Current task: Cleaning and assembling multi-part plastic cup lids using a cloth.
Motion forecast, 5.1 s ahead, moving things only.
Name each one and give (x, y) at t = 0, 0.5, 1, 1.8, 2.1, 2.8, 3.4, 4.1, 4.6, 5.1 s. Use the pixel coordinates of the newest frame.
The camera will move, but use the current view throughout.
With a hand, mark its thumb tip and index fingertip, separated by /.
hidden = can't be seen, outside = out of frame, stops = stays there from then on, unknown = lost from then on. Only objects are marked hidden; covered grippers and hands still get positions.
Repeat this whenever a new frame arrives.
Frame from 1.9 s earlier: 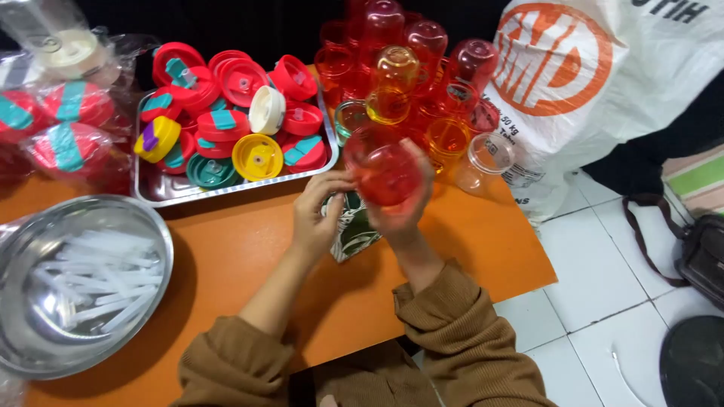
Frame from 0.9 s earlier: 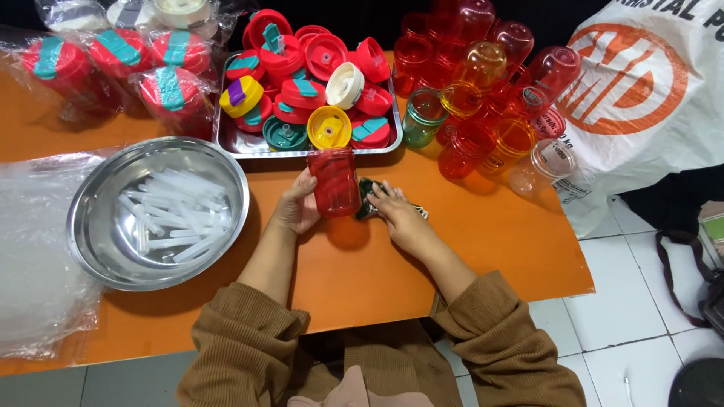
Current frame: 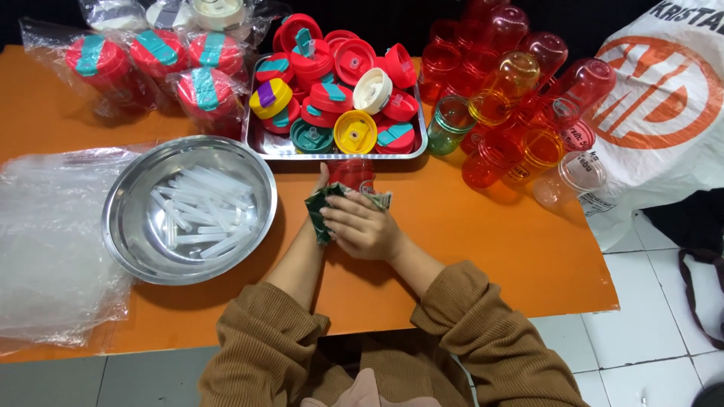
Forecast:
translucent red plastic cup: (350, 188) (341, 180) (340, 186) (337, 182) (344, 193) (347, 185) (350, 186) (348, 186) (345, 181) (328, 180)
dark green patterned cloth: (337, 211) (340, 204) (346, 189) (339, 205) (352, 180) (355, 178) (346, 185) (345, 186) (338, 200) (348, 181)
left hand: (325, 166)/(358, 161) (308, 165)/(368, 164) (308, 165)/(350, 156) (301, 160)/(345, 152) (313, 162)/(352, 156) (328, 162)/(355, 157) (327, 166)/(357, 164) (325, 172)/(357, 168) (311, 159)/(361, 159) (294, 158)/(334, 150)
right hand: (329, 233)/(322, 224) (335, 230)/(324, 215) (334, 226)/(339, 196) (328, 250)/(324, 215) (359, 220)/(345, 181) (365, 211)/(350, 180) (354, 214)/(339, 191) (348, 215)/(335, 194) (335, 230)/(325, 213) (351, 215)/(347, 179)

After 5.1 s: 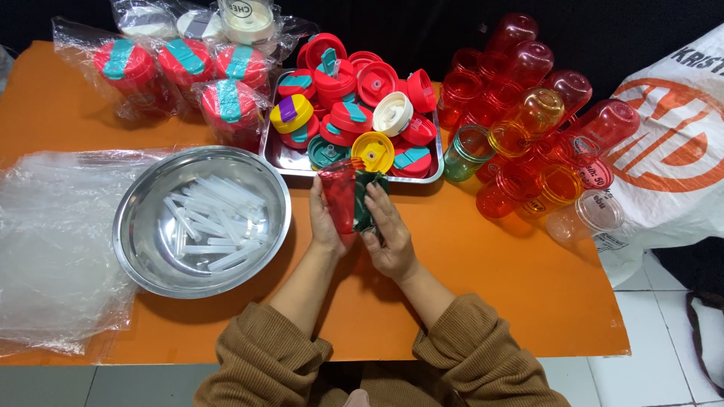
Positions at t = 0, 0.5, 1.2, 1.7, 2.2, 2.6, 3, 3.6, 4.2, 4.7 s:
translucent red plastic cup: (344, 197) (360, 203) (356, 207) (360, 205) (349, 201) (357, 211) (359, 200) stops
dark green patterned cloth: (368, 201) (369, 199) (374, 203) (356, 219) (353, 218) (369, 206) (357, 216) (362, 216) (364, 216) (353, 222)
left hand: (313, 172)/(352, 167) (336, 179)/(363, 176) (328, 178)/(365, 174) (329, 177)/(361, 183) (315, 176)/(364, 177) (328, 178)/(365, 178) (334, 178)/(375, 181) (328, 181)/(373, 179) (326, 179)/(355, 165) (327, 182)/(355, 165)
right hand: (365, 235)/(364, 198) (369, 228)/(363, 197) (373, 229)/(369, 196) (356, 244)/(343, 224) (353, 252)/(343, 222) (373, 233)/(364, 204) (355, 240)/(345, 220) (365, 242)/(352, 218) (365, 243)/(356, 218) (352, 255)/(343, 228)

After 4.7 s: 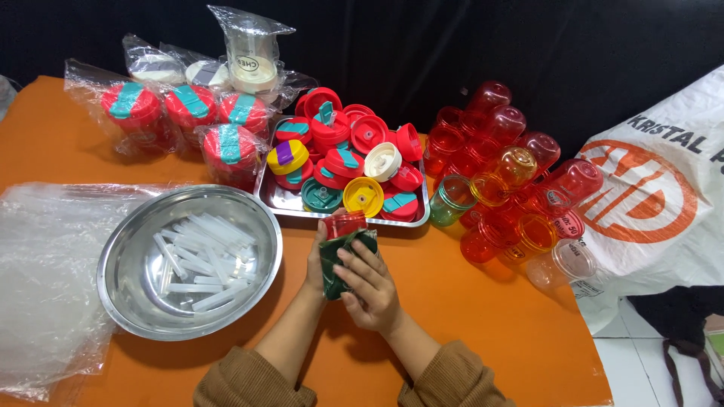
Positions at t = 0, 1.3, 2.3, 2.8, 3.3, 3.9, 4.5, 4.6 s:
dark green patterned cloth: (344, 262) (349, 254) (370, 250) (362, 256) (363, 257) (367, 258) (368, 249) (369, 249)
left hand: (320, 222)/(346, 206) (302, 217)/(345, 209) (327, 224)/(343, 213) (307, 212)/(356, 212) (320, 213)/(362, 213) (328, 217)/(362, 215) (341, 231)/(356, 207) (342, 233)/(357, 206)
right hand: (342, 295)/(333, 268) (346, 282)/(344, 255) (370, 274)/(358, 256) (368, 275)/(351, 257) (370, 278)/(352, 261) (365, 287)/(358, 261) (369, 281)/(364, 251) (369, 281)/(367, 249)

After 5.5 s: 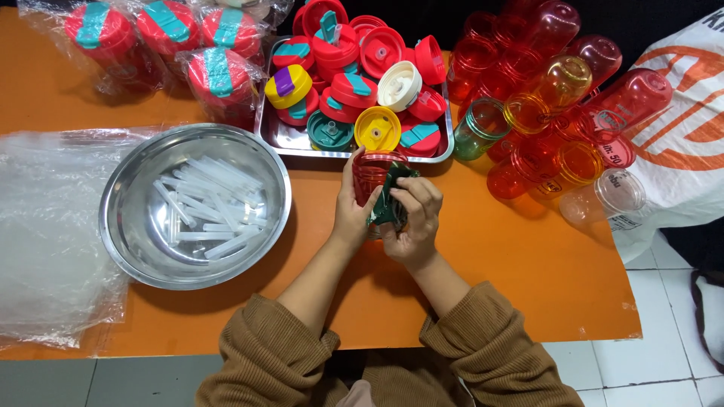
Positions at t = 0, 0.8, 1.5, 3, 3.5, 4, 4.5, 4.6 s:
translucent red plastic cup: (377, 190) (386, 196) (382, 195) (379, 207) stops
dark green patterned cloth: (393, 198) (390, 202) (396, 203) (414, 198) (397, 199) (406, 203) (409, 203) (412, 198)
left hand: (383, 184)/(362, 145) (373, 185)/(381, 160) (387, 190)/(383, 158) (361, 186)/(382, 158) (377, 188)/(373, 153) (362, 184)/(380, 156) (351, 179)/(370, 145) (348, 178)/(372, 145)
right hand: (385, 211)/(390, 189) (384, 220)/(383, 200) (392, 214)/(392, 195) (417, 206)/(410, 187) (400, 211)/(390, 191) (417, 208)/(403, 188) (423, 206)/(407, 187) (418, 205)/(410, 182)

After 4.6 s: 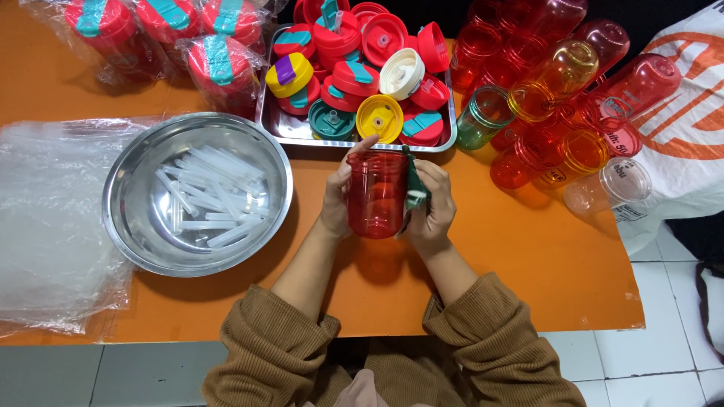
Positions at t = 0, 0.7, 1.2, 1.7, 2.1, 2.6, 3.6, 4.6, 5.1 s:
translucent red plastic cup: (377, 194) (382, 191) (378, 187) (383, 190) (390, 189) (380, 178) (394, 215) (395, 179) (392, 188)
dark green patterned cloth: (414, 187) (397, 178) (394, 177) (410, 173) (415, 169) (402, 176) (425, 180) (449, 168) (400, 182)
left hand: (349, 166)/(375, 133) (390, 184)/(385, 144) (370, 168)/(370, 145) (368, 162)/(378, 143) (410, 207)/(395, 158) (401, 195)/(381, 150) (385, 193)/(393, 174) (416, 207)/(383, 153) (404, 215)/(394, 169)
right hand: (421, 193)/(412, 170) (405, 197)/(392, 173) (407, 198)/(391, 173) (417, 191)/(416, 161) (420, 188)/(419, 154) (408, 197)/(408, 160) (436, 198)/(427, 173) (464, 167)/(448, 164) (417, 215)/(383, 182)

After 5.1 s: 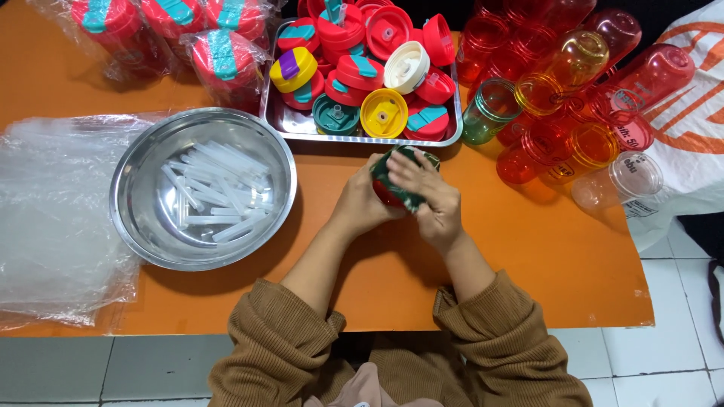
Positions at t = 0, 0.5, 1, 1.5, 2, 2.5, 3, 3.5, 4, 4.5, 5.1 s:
translucent red plastic cup: (396, 182) (397, 181) (396, 174) (380, 163) (382, 167) (357, 160) (344, 161) (370, 160) (384, 157) (386, 163) (376, 164)
dark green patterned cloth: (404, 175) (401, 171) (424, 167) (402, 169) (402, 183) (370, 188) (381, 163) (404, 169) (426, 185) (426, 189) (417, 191)
left hand: (408, 210)/(398, 163) (403, 210)/(393, 170) (415, 205)/(390, 153) (406, 180)/(372, 147) (392, 176)/(366, 141) (334, 140)/(360, 136) (300, 146)/(359, 148) (336, 142)/(374, 136) (410, 182)/(365, 132) (388, 167)/(366, 132) (254, 168)/(224, 152)
right hand: (421, 209)/(387, 175) (416, 203)/(389, 170) (430, 174)/(421, 168) (410, 189)/(403, 158) (406, 208)/(398, 182) (356, 224)/(343, 196) (384, 191)/(368, 175) (410, 190)/(408, 165) (449, 170)/(442, 153) (454, 172)/(441, 156) (312, 184)/(293, 185)

